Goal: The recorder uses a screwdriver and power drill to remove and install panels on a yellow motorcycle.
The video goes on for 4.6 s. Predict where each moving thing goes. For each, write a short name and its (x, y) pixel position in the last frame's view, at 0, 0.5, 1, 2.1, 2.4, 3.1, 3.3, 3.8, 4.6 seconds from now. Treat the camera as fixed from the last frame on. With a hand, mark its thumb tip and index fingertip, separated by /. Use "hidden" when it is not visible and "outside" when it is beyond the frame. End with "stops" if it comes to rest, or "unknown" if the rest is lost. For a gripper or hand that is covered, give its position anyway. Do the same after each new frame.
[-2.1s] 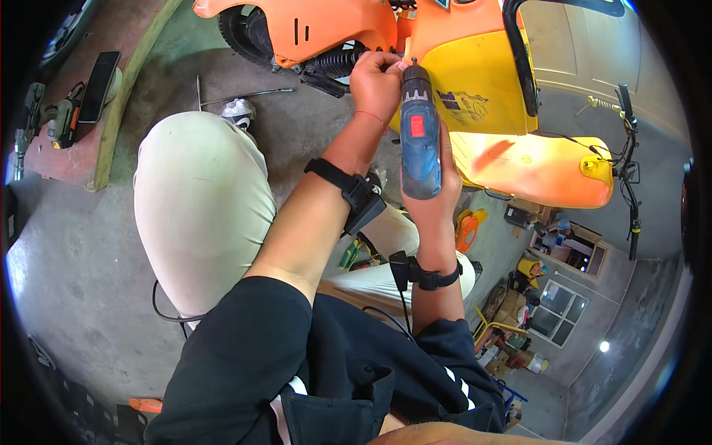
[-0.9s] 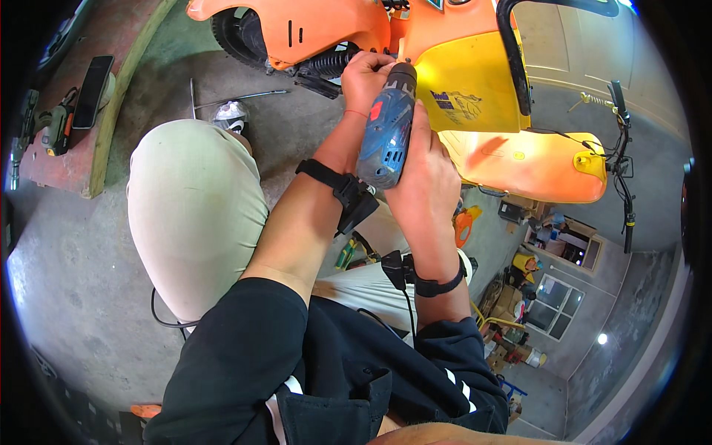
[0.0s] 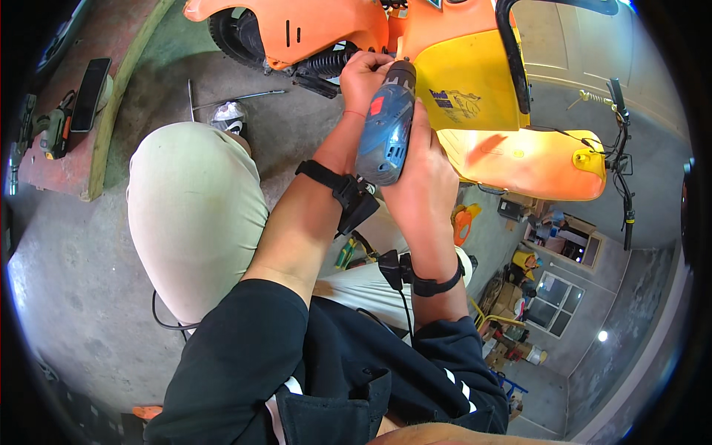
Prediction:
blue cordless power drill: (386, 126) (387, 125) (383, 125) (379, 119) (377, 117) (466, 176) (475, 175) (478, 186) (477, 190)
left hand: (394, 65)/(390, 62) (396, 66)/(390, 61) (395, 65)/(390, 61) (387, 64)/(381, 62) (382, 65)/(377, 61) (374, 44)/(374, 39) (369, 36)/(370, 25) (371, 41)/(371, 23) (373, 60)/(360, 61)
right hand: (387, 156)/(423, 102) (385, 156)/(422, 103) (383, 155)/(420, 103) (381, 155)/(423, 101) (395, 147)/(420, 106) (454, 197)/(457, 170) (461, 188)/(462, 174) (466, 198)/(469, 177) (463, 197)/(466, 183)

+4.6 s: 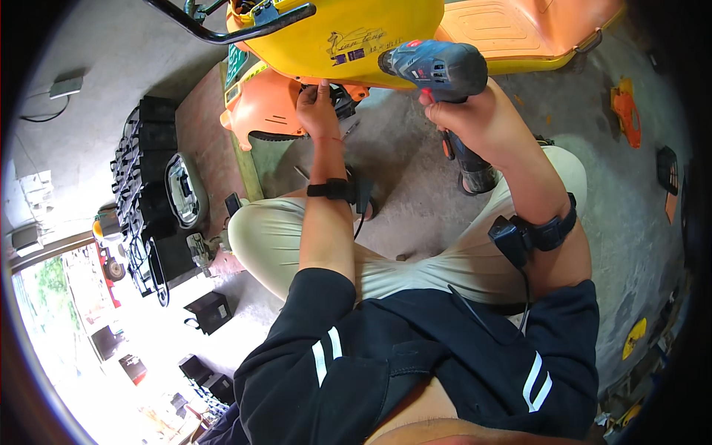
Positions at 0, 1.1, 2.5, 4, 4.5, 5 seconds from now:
blue cordless power drill: (447, 80) (507, 82) (554, 75) (531, 59) (522, 53) (514, 72)
left hand: (322, 80)/(323, 86) (351, 90)/(352, 90) (411, 97)/(406, 81) (385, 100)/(394, 95) (413, 43)/(414, 37) (313, 25)/(310, 13)
right hand: (429, 107)/(425, 89) (489, 60)/(483, 54) (534, 62)/(527, 62) (500, 48)/(498, 52) (506, 31)/(505, 33) (499, 47)/(496, 44)

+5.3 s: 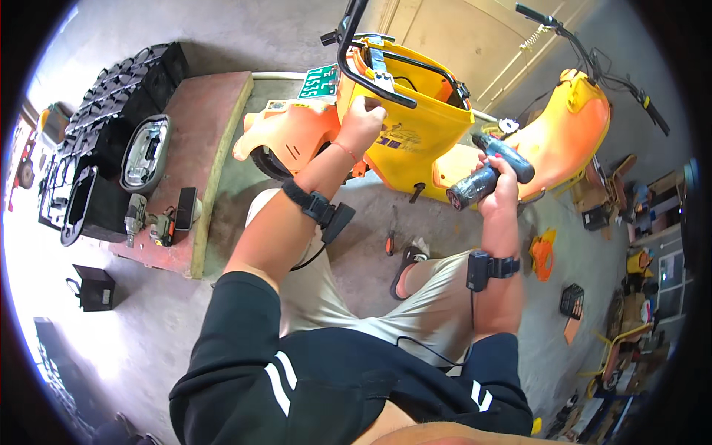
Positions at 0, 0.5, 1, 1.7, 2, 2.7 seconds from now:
blue cordless power drill: (493, 169) (483, 192) (534, 187) (462, 339) (446, 347) (434, 347)
left hand: (381, 107)/(380, 103) (372, 97)/(378, 101) (367, 85)/(375, 89) (336, 87)/(343, 87) (342, 92)/(352, 93) (186, 110)/(189, 102)
right hand: (490, 160)/(487, 156) (485, 182)/(481, 184) (544, 183)/(516, 183) (450, 353)/(457, 350) (437, 353)/(446, 352) (502, 298)/(498, 300)

